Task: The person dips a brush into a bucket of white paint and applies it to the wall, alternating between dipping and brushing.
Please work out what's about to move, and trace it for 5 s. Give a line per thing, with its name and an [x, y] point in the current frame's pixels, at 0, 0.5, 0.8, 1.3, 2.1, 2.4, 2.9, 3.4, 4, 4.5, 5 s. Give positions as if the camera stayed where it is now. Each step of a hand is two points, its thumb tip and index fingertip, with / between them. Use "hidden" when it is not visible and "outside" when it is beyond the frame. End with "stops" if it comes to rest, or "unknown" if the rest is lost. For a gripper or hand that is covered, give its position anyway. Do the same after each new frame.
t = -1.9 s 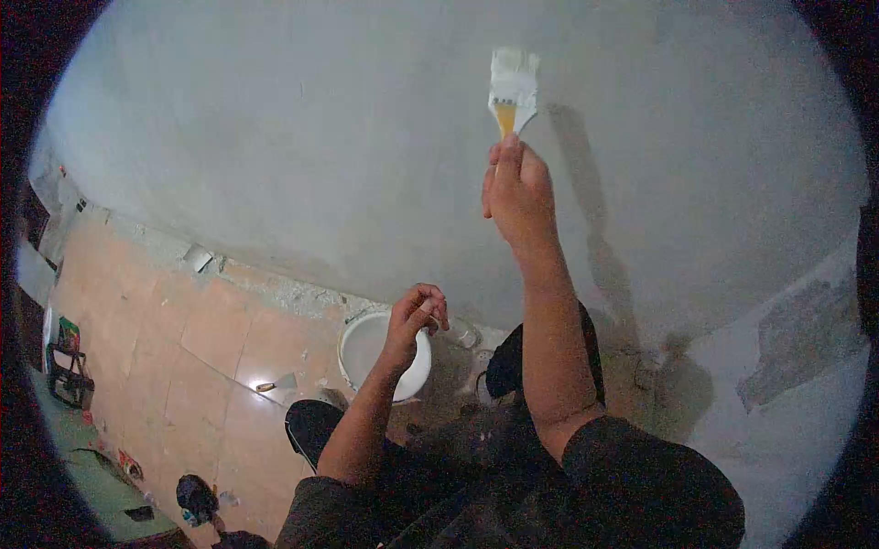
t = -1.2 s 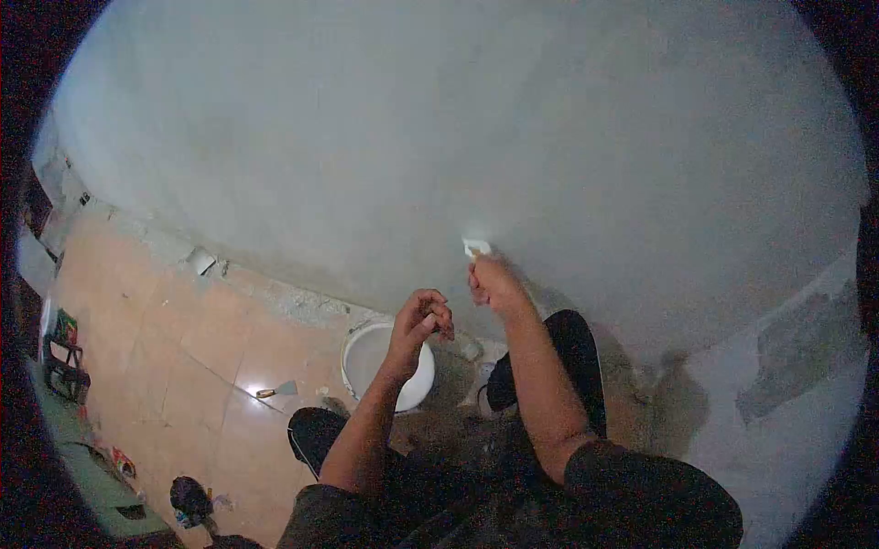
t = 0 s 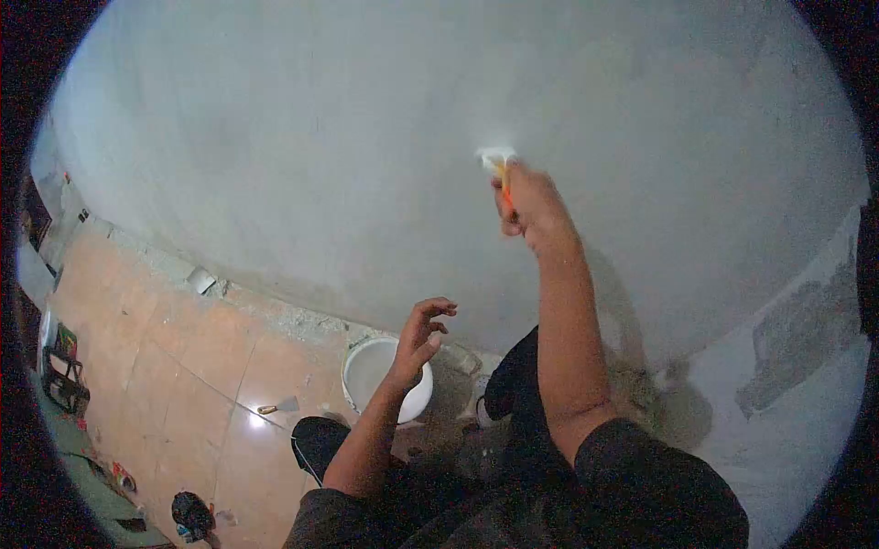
paintbrush with yellow-orange handle: [500, 169] [479, 221] [468, 292] [468, 130] [458, 193] [463, 92] [438, 222] [415, 99] [425, 190] [424, 108] [428, 176]
left hand: [442, 339]/[446, 304] [444, 340]/[445, 303] [442, 343]/[440, 302] [435, 332]/[434, 296] [431, 335]/[429, 297] [430, 332]/[428, 297] [422, 329]/[421, 295] [398, 325]/[395, 292] stops
right hand: [510, 164]/[495, 189] [473, 250]/[473, 258] [461, 295]/[459, 304] [465, 162]/[456, 183] [456, 196]/[450, 212] [450, 129]/[440, 150] [431, 242]/[434, 254] [417, 111]/[423, 107] [412, 217]/[419, 224] [418, 115]/[418, 128] [412, 207]/[415, 215]

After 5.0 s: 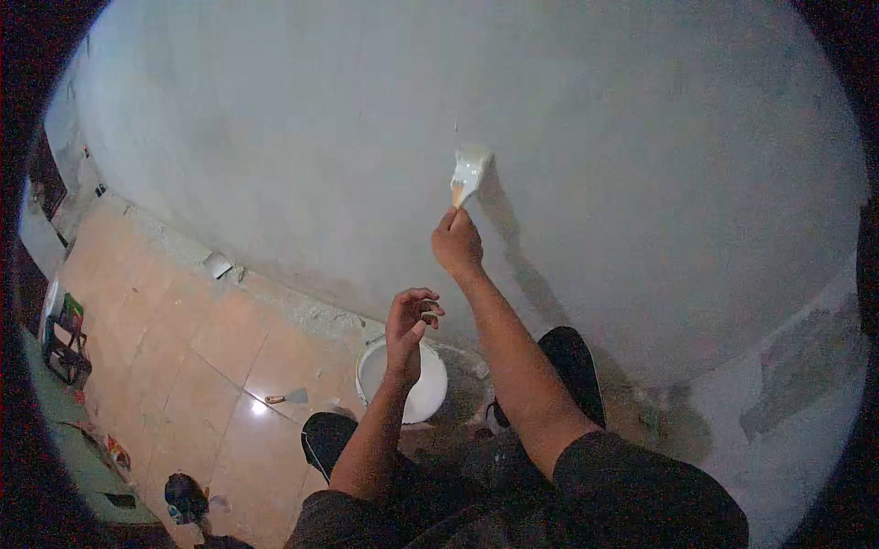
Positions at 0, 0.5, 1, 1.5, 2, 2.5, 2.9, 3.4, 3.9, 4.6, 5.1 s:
paintbrush with yellow-orange handle: [464, 183] [469, 138] [439, 198] [485, 60] [460, 186] [461, 94] [471, 118] [437, 322] [413, 388] [404, 380] [406, 379]
left hand: [425, 323]/[425, 293] [433, 322]/[432, 293] [429, 319]/[428, 292] [429, 322]/[427, 293] [425, 323]/[425, 294] [430, 324]/[429, 295] [427, 322]/[427, 293] [378, 307]/[375, 287] [368, 365]/[363, 352] [349, 364]/[343, 353] [345, 355]/[339, 347]
right hand: [447, 211]/[448, 219] [465, 148]/[462, 162] [430, 225]/[431, 232] [477, 95]/[465, 116] [447, 213]/[446, 225] [465, 98]/[464, 106] [453, 149]/[452, 160] [427, 343]/[432, 351] [429, 407]/[433, 403] [408, 384]/[404, 385] [410, 384]/[406, 385]

